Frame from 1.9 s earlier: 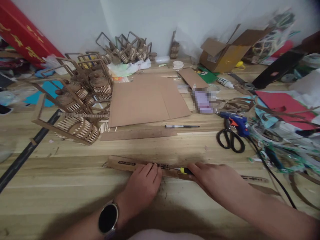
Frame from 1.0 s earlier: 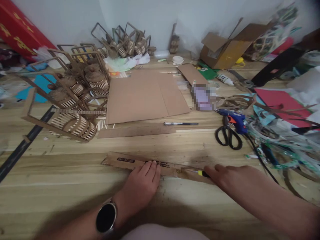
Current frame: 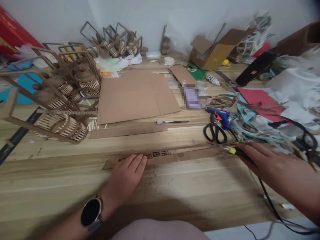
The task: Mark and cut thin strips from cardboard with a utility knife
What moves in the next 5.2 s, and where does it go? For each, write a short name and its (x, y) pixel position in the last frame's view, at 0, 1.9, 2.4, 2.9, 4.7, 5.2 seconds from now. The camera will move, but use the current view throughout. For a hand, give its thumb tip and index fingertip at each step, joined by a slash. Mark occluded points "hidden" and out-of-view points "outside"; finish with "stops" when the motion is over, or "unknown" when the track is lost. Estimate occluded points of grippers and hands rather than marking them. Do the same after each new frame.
yellow and black utility knife: (239, 153) (197, 157) (218, 152) (171, 159) (155, 160) (157, 158)
wide printed cardboard strip: (173, 156) (178, 159) (179, 159) (174, 165) (160, 166) (162, 166)
left hand: (135, 165)/(145, 158) (132, 169)/(141, 163) (131, 170)/(141, 163) (135, 174)/(141, 166) (130, 172)/(133, 167) (129, 172)/(133, 166)
right hand: (243, 155)/(234, 150) (211, 153)/(200, 157) (232, 147)/(216, 149) (169, 162)/(172, 162) (159, 161)/(161, 162) (171, 155)/(164, 160)

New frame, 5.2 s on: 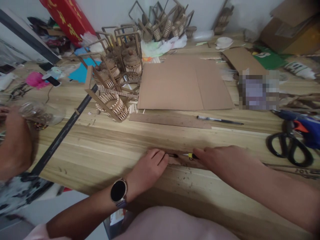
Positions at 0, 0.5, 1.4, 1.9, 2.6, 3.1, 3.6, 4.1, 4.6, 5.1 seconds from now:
yellow and black utility knife: (195, 156) (189, 154) (166, 152) (183, 156) (189, 134) (193, 130) stops
wide printed cardboard strip: (202, 166) (197, 166) (170, 162) (186, 164) (222, 176) (246, 187) (207, 186) (213, 191) (226, 205) (216, 69)
thin cardboard strip: hidden hidden hidden hidden (229, 169) (245, 172) (221, 175) (224, 172) (224, 182) (224, 182)
left hand: (164, 161)/(168, 157) (157, 162)/(162, 157) (157, 164)/(161, 157) (155, 165)/(160, 157) (152, 164)/(159, 159) (151, 166)/(160, 160) (156, 169)/(160, 162) (156, 176)/(160, 169) (145, 168)/(150, 173) (157, 127)/(159, 126)
right hand: (215, 158)/(204, 161) (193, 156)/(192, 157) (180, 154)/(174, 157) (204, 158)/(192, 161) (188, 136)/(191, 134) (153, 151)/(153, 150) (152, 149)/(153, 150) (154, 146)/(152, 145) unknown

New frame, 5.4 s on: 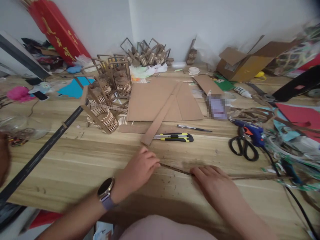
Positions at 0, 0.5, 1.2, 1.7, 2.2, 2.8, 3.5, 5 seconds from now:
thin cardboard strip: (193, 175) (174, 112) (167, 114) (166, 113) (168, 108) (173, 112) (178, 123) (171, 122)
left hand: (157, 162)/(158, 166) (164, 160)/(164, 166) (178, 149)/(176, 156) (180, 148)/(176, 156) (182, 151)/(177, 157) (181, 155)/(178, 159) (174, 173)/(174, 180) (176, 180)/(173, 180)
right hand: (199, 175)/(194, 178) (183, 132)/(176, 124) (178, 171)/(174, 172) (178, 169)/(175, 174) (178, 170)/(177, 176) (177, 172)/(182, 180) (175, 171)/(180, 180) (181, 175)/(177, 177)

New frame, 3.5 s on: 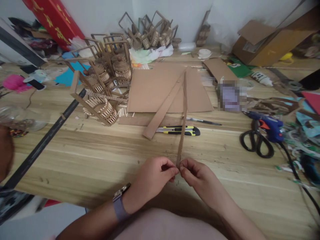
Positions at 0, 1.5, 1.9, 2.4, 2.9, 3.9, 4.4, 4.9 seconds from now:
yellow and black utility knife: (180, 131) (180, 131) (180, 131) (180, 131) (180, 131) (180, 131) (190, 138) (197, 172)
thin cardboard strip: (185, 115) (176, 115) (168, 122) (174, 121) (172, 115) (168, 115) (165, 113) (165, 113)
left hand: (177, 170)/(177, 176) (180, 178)/(176, 178) (177, 183)/(176, 183) (183, 177)/(181, 181) (178, 173)/(183, 180) (166, 159)/(166, 169) (161, 152)/(162, 162) (160, 150)/(160, 159)
right hand: (179, 168)/(184, 177) (185, 173)/(181, 174) (189, 171)/(185, 177) (186, 171)/(182, 172) (188, 173)/(182, 171) (183, 141)/(179, 136) (188, 143)/(191, 140) (193, 168)/(187, 162)

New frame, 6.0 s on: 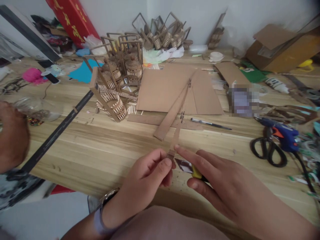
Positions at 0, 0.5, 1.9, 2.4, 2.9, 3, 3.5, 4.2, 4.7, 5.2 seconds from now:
yellow and black utility knife: (199, 175) (197, 175) (203, 178) (204, 181) (203, 181) (205, 178) (207, 179) (203, 183) (209, 178) (207, 182)
thin cardboard strip: (182, 117) (181, 118) (179, 120) (177, 120) (178, 121) (175, 122) (175, 121) (177, 122) (175, 123) (180, 120)
left hand: (172, 158)/(167, 176) (171, 159)/(170, 175) (172, 164)/(168, 183) (173, 164)/(171, 182) (174, 163)/(174, 178) (175, 164)/(174, 179) (176, 164)/(176, 179) (176, 165)/(179, 177) (180, 165)/(181, 177) (178, 164)/(180, 175)
right hand: (186, 178)/(171, 151) (187, 175)/(168, 154) (190, 179)/(168, 155) (191, 181)/(173, 156) (189, 178)/(172, 157) (190, 178)/(173, 158) (193, 179)/(176, 157) (193, 180)/(176, 159) (195, 178)/(179, 157) (193, 182)/(178, 158)

